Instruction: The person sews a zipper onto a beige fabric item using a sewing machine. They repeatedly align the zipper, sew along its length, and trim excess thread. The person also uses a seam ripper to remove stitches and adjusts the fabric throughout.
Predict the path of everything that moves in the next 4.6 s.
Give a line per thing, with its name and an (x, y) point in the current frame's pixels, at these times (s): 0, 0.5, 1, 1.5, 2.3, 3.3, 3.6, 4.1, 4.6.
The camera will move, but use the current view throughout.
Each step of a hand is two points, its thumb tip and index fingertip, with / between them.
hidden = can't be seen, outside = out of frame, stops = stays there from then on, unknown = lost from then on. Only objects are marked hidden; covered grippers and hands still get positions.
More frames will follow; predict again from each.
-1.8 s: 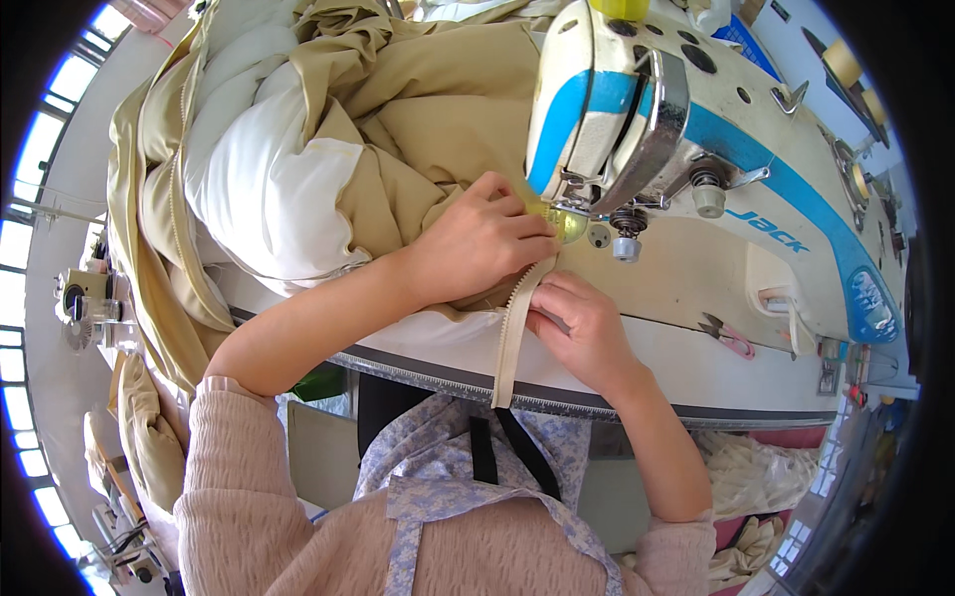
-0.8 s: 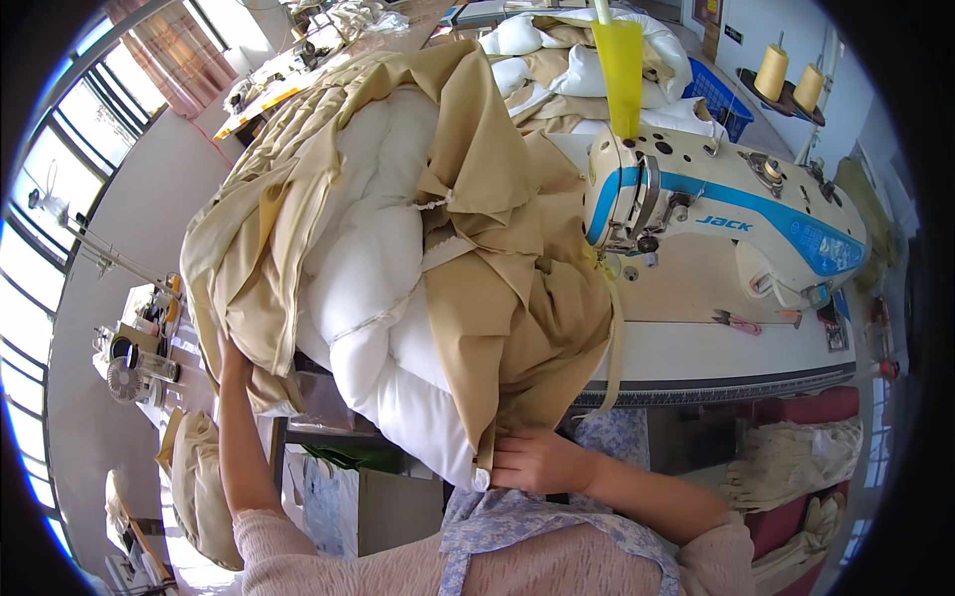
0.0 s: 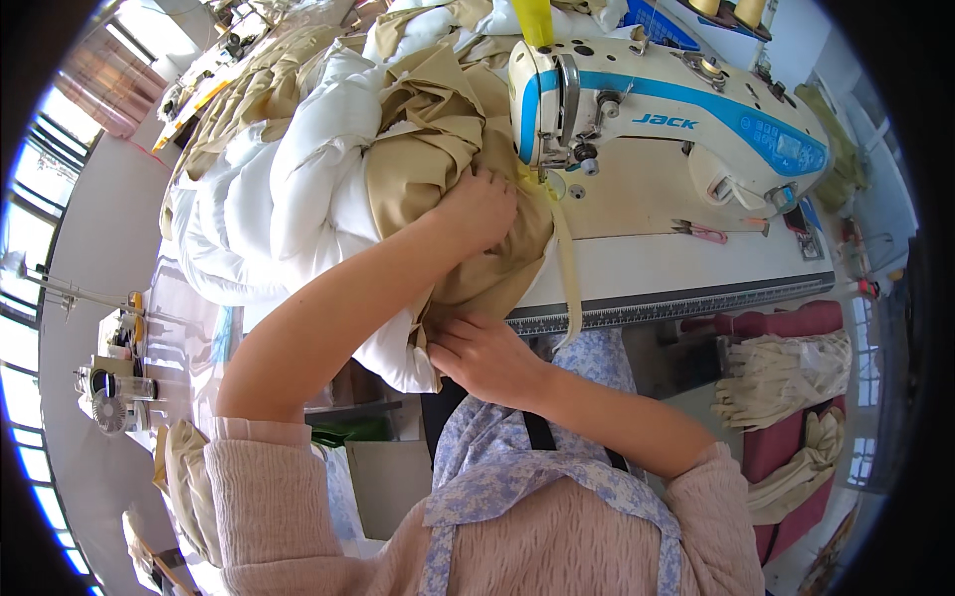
beige jacket with white padded lining: (358, 194) (370, 216) (376, 223) (377, 233) (400, 212) (386, 218) (381, 196) (395, 191) (388, 189)
beige zipper: (569, 265) (569, 265) (569, 265) (569, 265) (556, 278) (559, 279) (550, 266) (549, 273) (552, 261)
left hand: (493, 221)/(499, 198) (420, 235)/(426, 217) (518, 265)/(547, 237) (506, 306)/(531, 273) (539, 260)/(551, 240) (536, 270)/(546, 252) (527, 246)/(538, 227) (531, 270)/(541, 251) (529, 249)/(543, 233)
right hand: (442, 377)/(423, 355) (486, 418)/(486, 408) (517, 416)/(518, 410) (571, 343)/(562, 339) (556, 338)/(548, 329) (555, 341)/(544, 329) (549, 324)/(543, 311) (560, 339)/(557, 326) (555, 311)/(548, 298)

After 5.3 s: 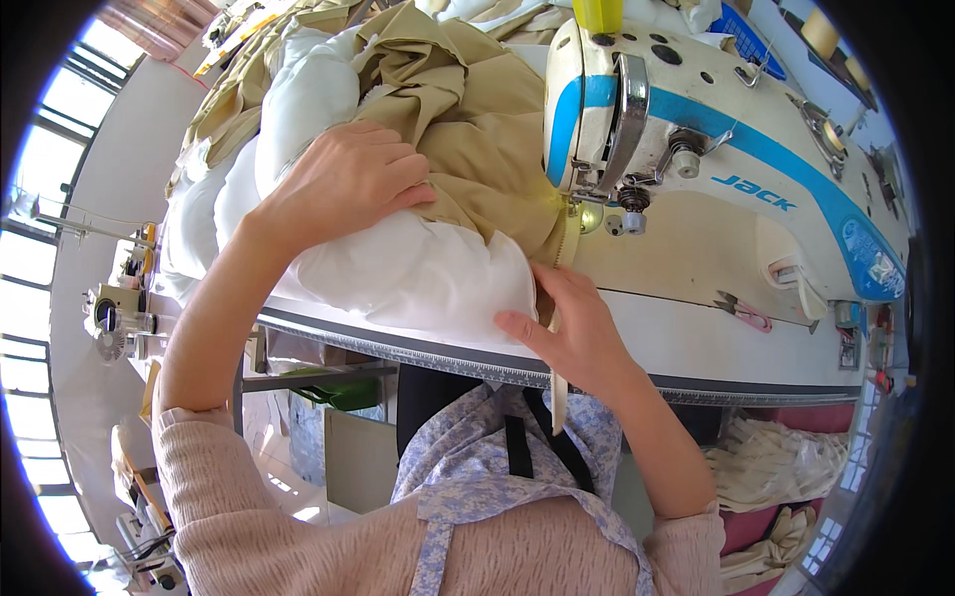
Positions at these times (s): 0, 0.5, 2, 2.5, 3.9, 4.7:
beige jacket with white padded lining: (380, 171) (375, 217) (386, 256) (395, 231) (398, 224) (393, 201)
beige zipper: (564, 268) (580, 323) (580, 323) (541, 318) (561, 328) (584, 303)
left hand: (430, 197)/(404, 180) (338, 448)/(344, 432) (502, 363)/(525, 329) (516, 291)/(540, 264) (533, 311)/(561, 296) (553, 267)/(568, 251)
right hand: (497, 327)/(524, 263) (454, 371)/(462, 339) (571, 411)/(575, 396) (556, 391)/(542, 361) (543, 393)/(530, 373) (560, 351)/(556, 334)

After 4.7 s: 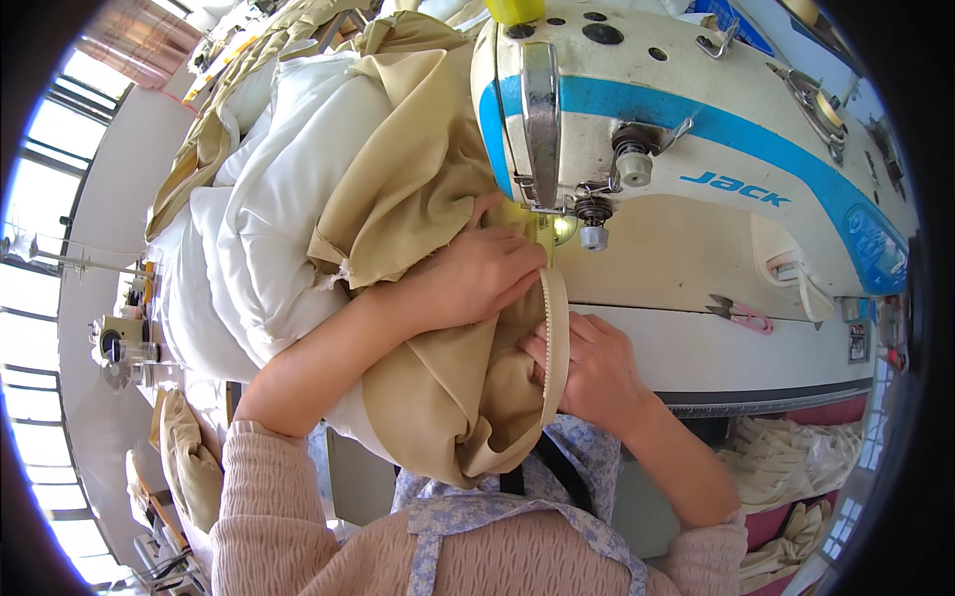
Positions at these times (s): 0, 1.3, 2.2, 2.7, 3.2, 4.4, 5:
beige jacket with white padded lining: (351, 231) (354, 232) (364, 209) (359, 205) (352, 207) (352, 224) (350, 221)
beige zipper: (555, 320) (544, 315) (548, 294) (552, 280) (554, 282) (540, 263) (545, 273)
left hand: (523, 282)/(538, 264) (513, 348)/(531, 327) (516, 306)/(530, 289) (521, 294)/(538, 273) (468, 355)/(434, 342) (509, 279)/(531, 249) (515, 321)/(540, 293)
right hand: (537, 370)/(531, 352) (533, 419)/(516, 398) (542, 384)/(531, 366) (549, 368)/(539, 351) (509, 415)/(520, 396) (542, 353)/(528, 321) (553, 360)/(537, 333)

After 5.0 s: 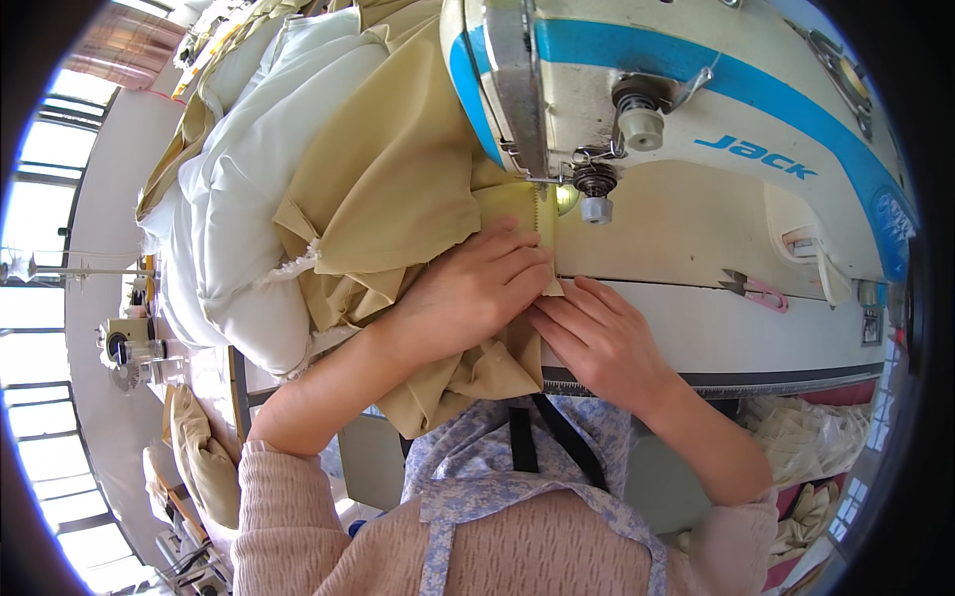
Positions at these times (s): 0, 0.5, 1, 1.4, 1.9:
left hand: (517, 299)/(543, 267) (518, 279)/(541, 256) (510, 309)/(536, 277) (516, 313)/(549, 289) (510, 298)/(539, 257)
right hand: (559, 338)/(541, 310) (566, 319)/(546, 295) (570, 281)/(568, 242) (573, 272)/(570, 260) (570, 272)/(575, 265)

